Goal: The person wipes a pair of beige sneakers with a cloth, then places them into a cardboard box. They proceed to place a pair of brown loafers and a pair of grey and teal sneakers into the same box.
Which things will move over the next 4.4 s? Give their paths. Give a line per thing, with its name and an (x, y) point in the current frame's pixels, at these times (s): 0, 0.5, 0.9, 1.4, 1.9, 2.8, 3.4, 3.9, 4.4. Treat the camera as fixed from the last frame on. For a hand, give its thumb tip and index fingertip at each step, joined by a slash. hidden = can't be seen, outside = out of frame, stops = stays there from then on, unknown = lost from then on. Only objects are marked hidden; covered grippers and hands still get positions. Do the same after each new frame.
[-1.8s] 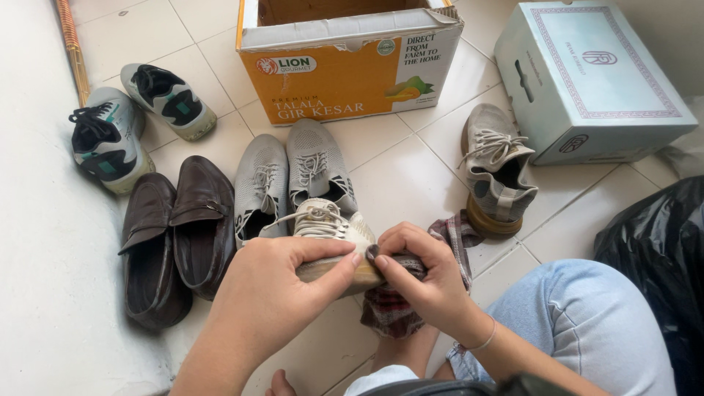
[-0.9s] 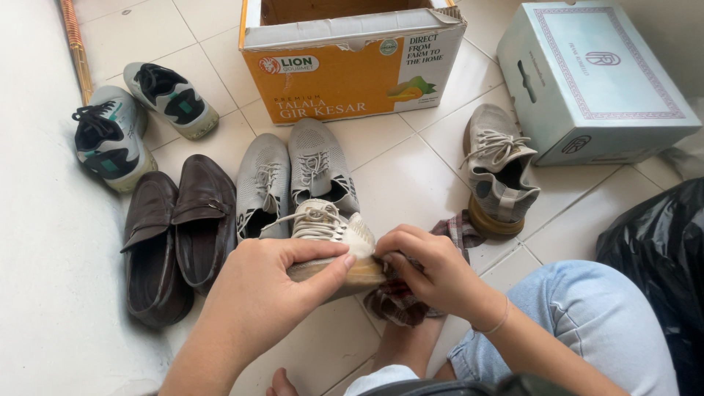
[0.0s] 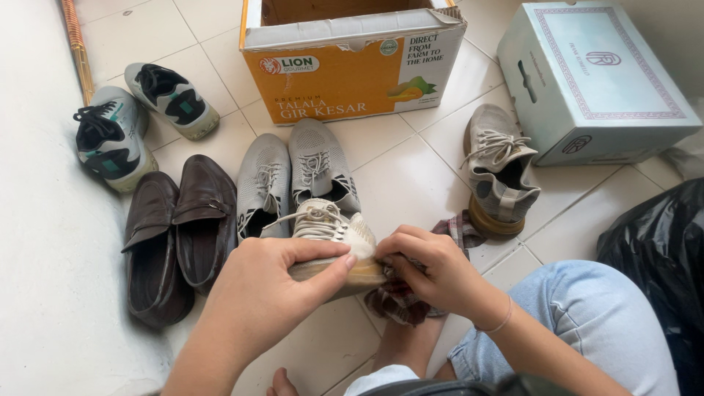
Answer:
left hand: (346, 267)/(337, 257) (377, 267)/(364, 249) (350, 269)/(345, 253) (356, 271)/(347, 250) (359, 269)/(351, 255) (375, 263)/(361, 255) (394, 268)/(385, 258) (369, 255)/(360, 250) (360, 257)/(353, 253)
right hand: (392, 260)/(383, 253) (401, 261)/(393, 252) (398, 256)/(392, 238) (400, 262)/(387, 252) (397, 265)/(391, 253) (400, 266)/(396, 255) (411, 282)/(409, 270) (410, 275)/(406, 262) (407, 276)/(402, 263)

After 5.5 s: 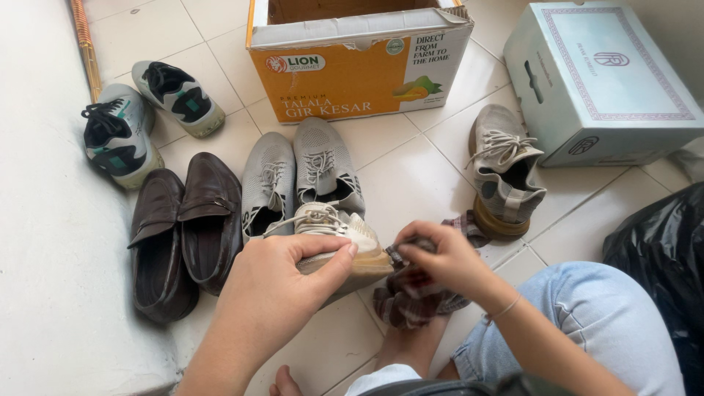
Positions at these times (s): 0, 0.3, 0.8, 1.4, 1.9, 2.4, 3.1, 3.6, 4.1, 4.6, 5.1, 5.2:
beige sneaker with tan sole: (341, 242) (340, 243) (341, 243) (341, 244) (339, 241) (342, 237) (343, 220) (319, 233) (331, 247) (356, 245) (367, 244) (373, 247)
maroon plaid cloth: (425, 282) (426, 281) (424, 281) (424, 278) (432, 275) (435, 272) (434, 269) (434, 269) (443, 261) (460, 261) (459, 261) (466, 259)
left hand: (352, 253)/(343, 242) (342, 261)/(338, 250) (345, 262)/(338, 250) (354, 259)/(352, 251) (302, 198)/(311, 207) (282, 172)/(272, 156) (338, 159)/(318, 157) (280, 192)/(277, 183) (250, 235)/(252, 229) (286, 251)/(288, 244) (359, 306)/(330, 236) (359, 315)/(320, 246)
right hand: (398, 254)/(395, 250) (393, 262)/(392, 253) (388, 258)/(386, 252) (387, 249)/(387, 246) (371, 236)/(373, 232) (362, 260)/(367, 252) (353, 206)/(358, 199) (336, 235)/(345, 227) (375, 242)/(381, 236) (386, 244)/(391, 240) (390, 260)/(387, 253) (409, 239)/(411, 234)

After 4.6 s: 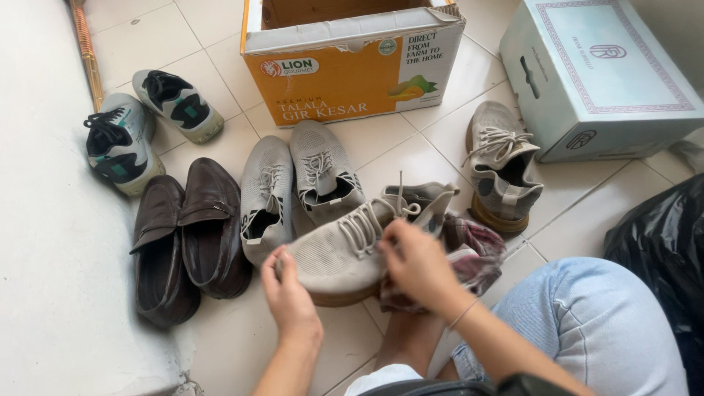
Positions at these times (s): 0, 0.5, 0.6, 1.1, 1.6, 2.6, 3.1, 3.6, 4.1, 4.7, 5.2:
beige sneaker with tan sole: (354, 246) (366, 245) (371, 249) (376, 241) (375, 242) (375, 243) (377, 242) (376, 242) (375, 242) (388, 242) (397, 242)
maroon plaid cloth: (456, 260) (457, 259) (463, 258) (460, 261) (463, 258) (470, 253) (470, 256) (470, 258) (468, 256) (475, 254) (481, 257)
left hand: (284, 254)/(286, 246) (359, 307)/(329, 238) (359, 315)/(319, 247) (359, 321)/(308, 260) (360, 321)/(311, 254) (362, 320)/(324, 254) (361, 319)/(322, 256) (363, 319)/(322, 255) (362, 318)/(328, 255) (353, 298)/(342, 245) (349, 294)/(346, 245)
right hand: (382, 245)/(388, 240) (388, 260)/(385, 253) (406, 239)/(409, 234) (365, 290)/(373, 280) (394, 232)/(391, 228) (378, 236)/(366, 227) (397, 223)/(389, 212) (408, 208)/(405, 197) (373, 237)/(364, 228) (386, 223)/(378, 213) (400, 223)/(397, 214)

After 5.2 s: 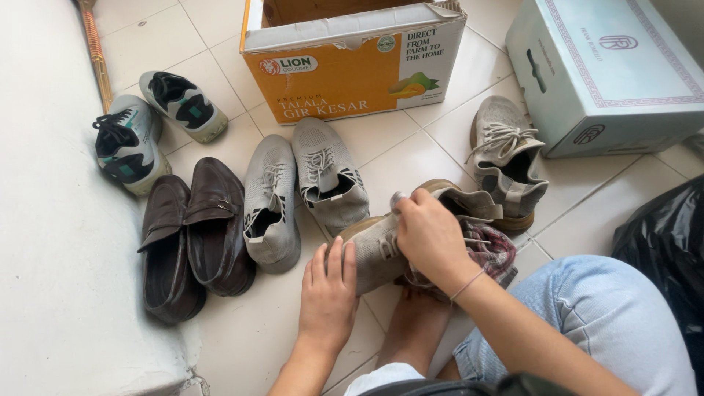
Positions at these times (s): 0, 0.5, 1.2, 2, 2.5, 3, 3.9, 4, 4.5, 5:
beige sneaker with tan sole: (394, 240) (389, 239) (387, 233) (394, 231) (394, 231) (387, 239) (410, 181) (392, 167) (381, 158) (388, 200)
beige sneaker with tan sole: (507, 163) (507, 163) (507, 163) (507, 163) (507, 163) (507, 163) (507, 163) (507, 163) (504, 160) (453, 194)
maroon plaid cloth: (480, 255) (480, 253) (455, 263) (334, 241) (273, 346) (285, 355) stops
grey knit sneaker with black lettering: (329, 177) (329, 177) (329, 177) (329, 177) (329, 177) (329, 177) (326, 182) (319, 188) (319, 199) (319, 199)
left hand: (351, 291)/(346, 242) (352, 296)/(341, 244) (348, 297)/(330, 234) (329, 278)/(340, 264) (273, 370)/(258, 372) (285, 285)/(266, 285) (343, 222)/(329, 204) (326, 230)/(313, 215) (424, 216)/(407, 196) (409, 248)/(384, 239)
right hand: (401, 220)/(398, 211) (399, 222)/(393, 211) (424, 197)/(417, 189) (459, 182)/(452, 176) (425, 224)/(428, 203) (414, 232)/(418, 222) (424, 158)/(414, 159) (413, 152)/(401, 154) (478, 187)/(508, 189) (433, 225)/(429, 217)

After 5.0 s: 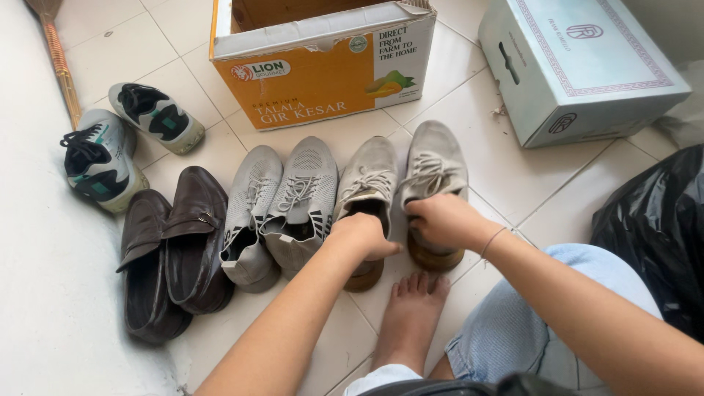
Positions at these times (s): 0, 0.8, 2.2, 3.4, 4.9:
beige sneaker with tan sole: (366, 204) (364, 203) (365, 209) (360, 223) (361, 227)
beige sneaker with tan sole: (435, 191) (422, 196) (422, 208) (422, 227) (422, 227)
left hand: (396, 247)/(371, 240) (402, 199)/(389, 204) (384, 226)/(376, 230) (381, 244)/(374, 251) (381, 250)/(373, 256)
right hand: (419, 223)/(414, 215) (409, 200)/(401, 191) (416, 160)/(423, 137) (377, 152)/(381, 152) (382, 172)/(390, 147)

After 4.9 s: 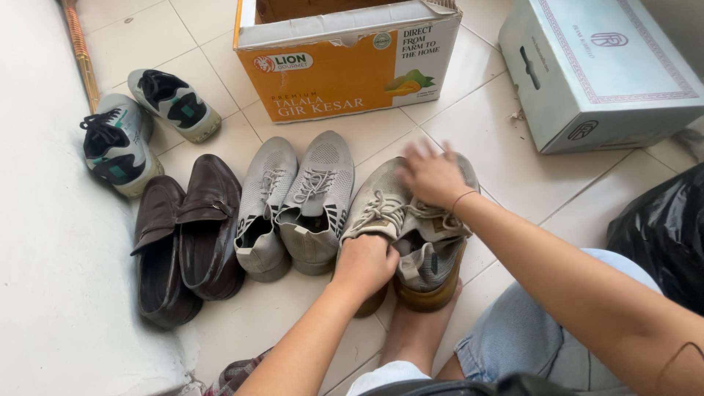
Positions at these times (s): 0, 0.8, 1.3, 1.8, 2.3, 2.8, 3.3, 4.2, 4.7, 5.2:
beige sneaker with tan sole: (374, 224) (374, 225) (375, 225) (372, 233) (374, 227) (377, 229) (374, 229) (355, 242) (302, 279) (304, 279)
beige sneaker with tan sole: (435, 229) (435, 229) (435, 229) (435, 229) (435, 229) (442, 222) (442, 223) (413, 229) (352, 243) (352, 244)
grey knit sneaker with black lettering: (318, 201) (318, 201) (318, 201) (318, 201) (320, 200) (312, 187) (202, 230) (213, 230) (214, 230) (220, 231)
grey knit sneaker with black lettering: (265, 208) (265, 208) (265, 208) (265, 208) (269, 197) (263, 181) (142, 232) stops
left hand: (393, 248)/(385, 254) (391, 245)/(385, 249) (395, 242)/(387, 249) (315, 226)/(279, 227) (296, 228)/(265, 231) (256, 208)/(245, 203) (151, 260)/(137, 263) (157, 240)/(131, 255) (170, 238)/(134, 252) (176, 238)/(139, 240)
right hand: (396, 170)/(405, 147) (397, 171)/(403, 141) (443, 157)/(455, 149) (394, 189)/(394, 166) (350, 265)/(344, 236) (356, 259)/(354, 236) (357, 259)/(354, 238) (415, 201)/(436, 177) (364, 234)/(373, 213) (365, 234)/(371, 214)

